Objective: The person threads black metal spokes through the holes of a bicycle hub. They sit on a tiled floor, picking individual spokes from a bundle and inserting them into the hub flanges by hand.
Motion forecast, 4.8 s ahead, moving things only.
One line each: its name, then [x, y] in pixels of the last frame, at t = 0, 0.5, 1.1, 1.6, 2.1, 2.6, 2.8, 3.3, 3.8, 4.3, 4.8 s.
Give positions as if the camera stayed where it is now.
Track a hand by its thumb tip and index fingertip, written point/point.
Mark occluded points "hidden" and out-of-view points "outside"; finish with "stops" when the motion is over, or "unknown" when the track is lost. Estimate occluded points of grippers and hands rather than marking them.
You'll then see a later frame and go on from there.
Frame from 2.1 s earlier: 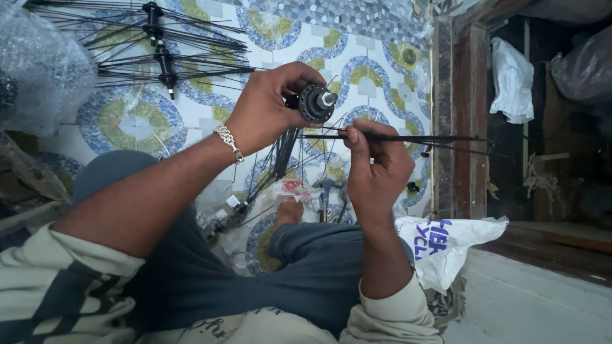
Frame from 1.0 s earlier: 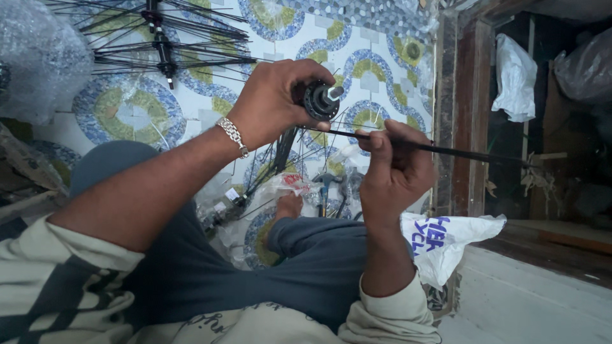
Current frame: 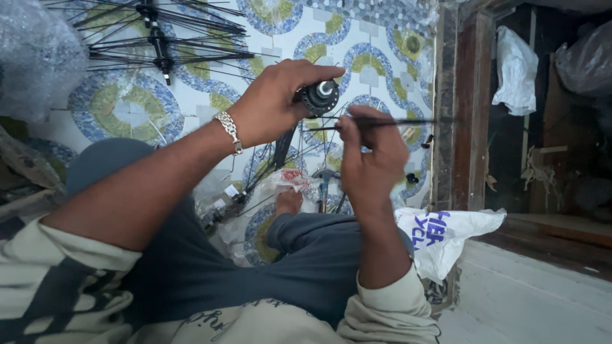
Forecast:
black bicycle hub: [318, 95] [316, 91] [321, 93] [323, 93] [319, 90] [318, 92] [318, 94] [318, 98] [301, 97] [269, 93] [272, 90]
thin bundle of black spokes: [387, 123] [407, 138] [405, 137] [405, 135] [366, 115] [401, 143] [408, 143] [405, 146] hidden hidden hidden
left hand: [313, 106]/[340, 73] [312, 101]/[321, 67] [322, 107]/[324, 71] [324, 111]/[325, 73] [325, 106]/[311, 68] [329, 113]/[310, 69] [330, 111]/[310, 70] [327, 116]/[311, 76] [316, 125]/[317, 83] [283, 103]/[275, 69] [295, 103]/[280, 68]
right hand: [343, 118]/[353, 107] [400, 127]/[411, 114] [371, 123]/[384, 110] [364, 120]/[368, 114] [344, 126]/[355, 104] [391, 132]/[411, 121] [388, 130]/[407, 117] [365, 127]/[383, 113] [332, 143]/[354, 108] [284, 132]/[292, 128] [276, 136]/[284, 137]

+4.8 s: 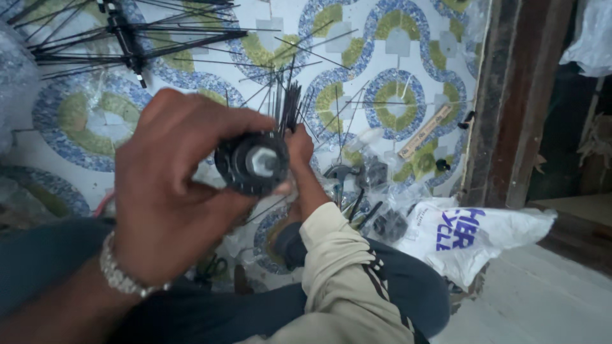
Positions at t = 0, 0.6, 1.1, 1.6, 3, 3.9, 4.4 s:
black bicycle hub: [252, 162] [264, 130] [272, 118] [280, 127] [265, 143] [266, 162] [174, 81]
thick bundle of black spokes: [289, 119] [327, 122] [382, 129] [414, 143] [323, 193] [294, 227] [315, 200]
left hand: [290, 174]/[262, 127] [292, 153]/[265, 116] [310, 125]/[281, 107] [308, 151]/[308, 115] [293, 162]/[305, 90] [307, 179]/[300, 153] [224, 65]/[157, 26]
right hand: [285, 125]/[294, 125] [323, 118]/[318, 112] [375, 129]/[374, 120] [445, 144]/[442, 134] [314, 210]/[308, 203] [289, 243]/[282, 244] [311, 213]/[311, 205]

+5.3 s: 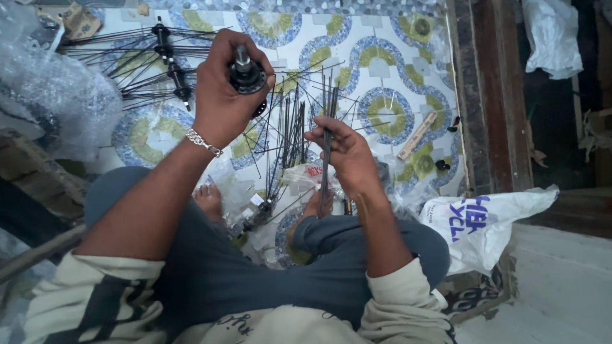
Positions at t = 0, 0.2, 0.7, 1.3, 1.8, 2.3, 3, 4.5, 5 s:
black bicycle hub: [247, 78] [252, 81] [295, 109] [275, 86] [277, 93] [274, 88] [281, 86] [305, 115] [307, 118]
thick bundle of black spokes: [327, 143] [334, 141] [322, 138] [585, 307] [597, 317] [489, 214] [488, 230] [414, 139] [405, 138]
left hand: [272, 79]/[250, 56] [276, 82]/[257, 54] [303, 121]/[306, 97] [302, 93]/[290, 56] [306, 100]/[294, 62] [302, 97]/[285, 65] [292, 107]/[298, 54] [300, 135]/[331, 83] [302, 135]/[334, 86]
right hand: [321, 153]/[320, 122] [322, 144]/[324, 122] [296, 136]/[290, 144] [561, 291]/[534, 291] outside/[587, 298] [538, 231]/[509, 217] [442, 226]/[428, 223] [340, 136]/[349, 126] [334, 139]/[344, 129]

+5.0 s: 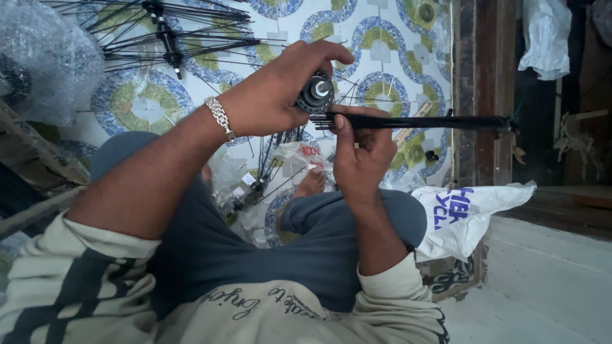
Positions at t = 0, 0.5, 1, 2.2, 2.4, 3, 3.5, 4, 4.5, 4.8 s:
thick bundle of black spokes: [413, 121] [390, 107] [392, 101] [427, 133] [419, 126] [424, 119] [423, 127] [420, 127] [408, 126] [382, 98]
left hand: [307, 111]/[349, 60] [313, 118]/[348, 62] [307, 112]/[340, 59] [308, 94]/[337, 65] [311, 97]/[337, 67] [309, 97]/[328, 62] [309, 104]/[333, 67] [312, 107]/[333, 67] [312, 112]/[333, 74] [306, 115]/[323, 82]
right hand: [340, 118]/[351, 108] [332, 118]/[340, 110] [347, 116]/[353, 109] [357, 118]/[368, 111] [351, 116]/[362, 108] [373, 115]/[388, 101] [355, 119]/[369, 108] [351, 119]/[370, 103] [335, 118]/[351, 98] [325, 118]/[333, 98]

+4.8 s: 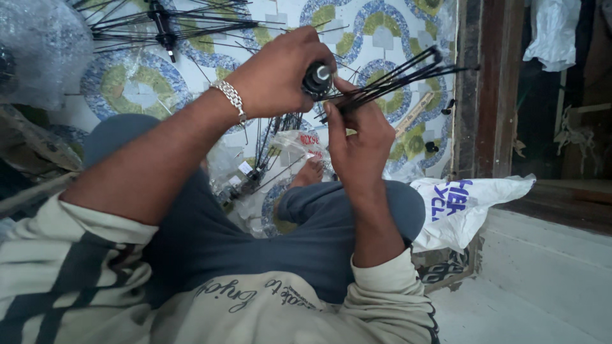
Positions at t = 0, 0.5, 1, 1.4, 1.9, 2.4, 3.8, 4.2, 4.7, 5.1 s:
black bicycle hub: [318, 80] [320, 84] [318, 76] [320, 76] [316, 72] [315, 71] [317, 98] stops
thick bundle of black spokes: [390, 83] [387, 65] [415, 101] [400, 96] [411, 96] [392, 95] [419, 78] [424, 82] [391, 82] [434, 117]
left hand: [309, 101]/[328, 65] [309, 106]/[328, 69] [308, 102]/[324, 59] [313, 103]/[325, 60] [309, 96]/[321, 54] [305, 97]/[319, 53] [303, 114]/[324, 86] stops
right hand: [330, 103]/[339, 82] [335, 104]/[343, 81] [351, 105]/[359, 91] [333, 102]/[341, 91] [344, 104]/[355, 83] [346, 113]/[361, 98] [347, 111]/[360, 95] [348, 109]/[361, 93] [352, 112]/[367, 96] [385, 115]/[399, 106]

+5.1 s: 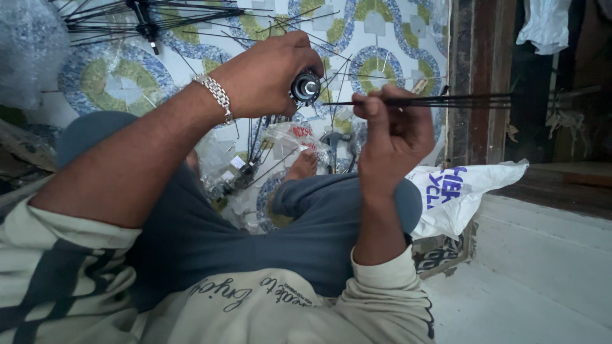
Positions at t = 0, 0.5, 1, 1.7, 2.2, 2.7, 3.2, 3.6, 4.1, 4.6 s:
black bicycle hub: [305, 88] [308, 91] [308, 90] [307, 91] [306, 93] [305, 93] [306, 97] [307, 99] stops
thick bundle of black spokes: [426, 101] [428, 100] [421, 97] [437, 101] [423, 98] [333, 65] [428, 107] [429, 107] [428, 111] [427, 115]
left hand: [289, 106]/[315, 71] [290, 109]/[317, 74] [292, 106]/[319, 73] [291, 107]/[317, 74] [291, 109]/[318, 76] [287, 111]/[315, 78] [288, 112]/[315, 81] [288, 115]/[314, 85] [289, 118]/[315, 88] [288, 119]/[329, 74]
right hand: [375, 100]/[389, 90] [353, 99]/[364, 89] [353, 98]/[370, 86] [361, 99]/[375, 86] [349, 99]/[359, 88] [334, 112]/[339, 92] [355, 102]/[368, 89] [354, 102]/[367, 89] [323, 111]/[328, 97] [374, 108]/[390, 96]

